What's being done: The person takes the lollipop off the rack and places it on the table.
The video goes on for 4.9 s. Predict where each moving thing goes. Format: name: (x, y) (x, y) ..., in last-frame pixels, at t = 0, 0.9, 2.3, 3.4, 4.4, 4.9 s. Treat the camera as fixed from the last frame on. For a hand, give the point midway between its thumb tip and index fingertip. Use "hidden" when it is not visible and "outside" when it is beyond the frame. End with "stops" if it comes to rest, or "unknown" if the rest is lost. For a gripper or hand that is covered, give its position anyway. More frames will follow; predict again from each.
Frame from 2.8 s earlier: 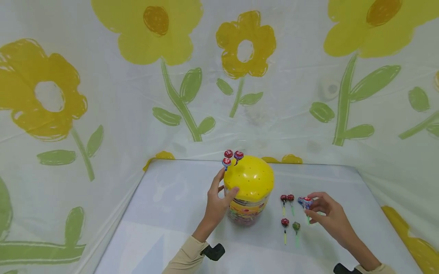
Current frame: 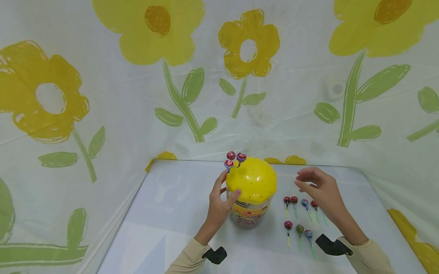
purple lollipop with yellow stick: (241, 158) (241, 158) (252, 150) (283, 163) (303, 189) (313, 200)
right hand: (296, 179) (259, 160) (251, 150) (282, 165) (302, 190) (312, 201)

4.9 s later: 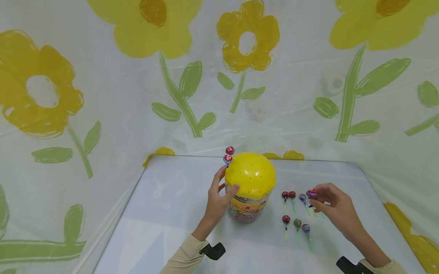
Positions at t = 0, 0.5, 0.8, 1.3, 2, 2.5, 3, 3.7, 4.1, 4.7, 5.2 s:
purple lollipop with yellow stick: (312, 196) (318, 205) (318, 217) (322, 232) (320, 235) stops
right hand: (310, 197) (316, 206) (316, 216) (320, 232) (318, 212) (294, 179) (280, 167) (255, 153) (238, 151) (228, 152) (227, 151)

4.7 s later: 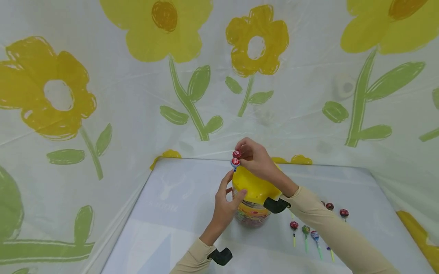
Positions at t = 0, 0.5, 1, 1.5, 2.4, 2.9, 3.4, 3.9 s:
red lollipop with yellow stick: (237, 155) (238, 155) (247, 144) (258, 146) (290, 166) (302, 179) (313, 190) (325, 203)
right hand: (236, 155) (235, 154) (244, 144) (257, 147) (288, 167) (299, 180) (311, 192) (324, 202)

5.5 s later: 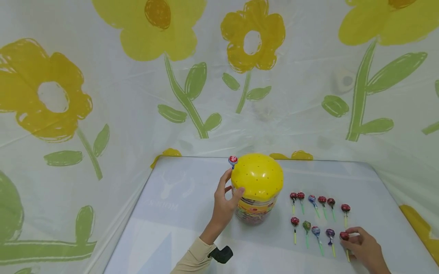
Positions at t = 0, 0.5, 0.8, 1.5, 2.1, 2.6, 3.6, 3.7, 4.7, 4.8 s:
blue and red lollipop with yellow stick: (233, 161) (233, 161) (233, 161) (233, 161) (233, 161) (233, 161) (238, 150) (242, 146) (282, 153) (287, 155)

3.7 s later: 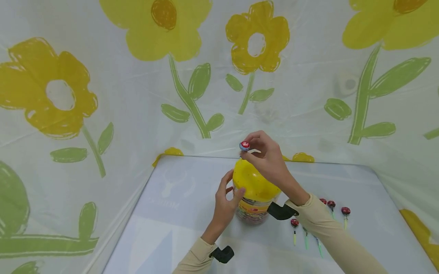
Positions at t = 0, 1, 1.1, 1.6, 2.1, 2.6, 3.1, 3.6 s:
blue and red lollipop with yellow stick: (245, 147) (285, 154) (289, 157) (304, 168) (325, 182) (342, 193) (356, 203) (362, 219)
right hand: (242, 148) (282, 156) (286, 159) (302, 170) (323, 186) (341, 194) (353, 204) (361, 217)

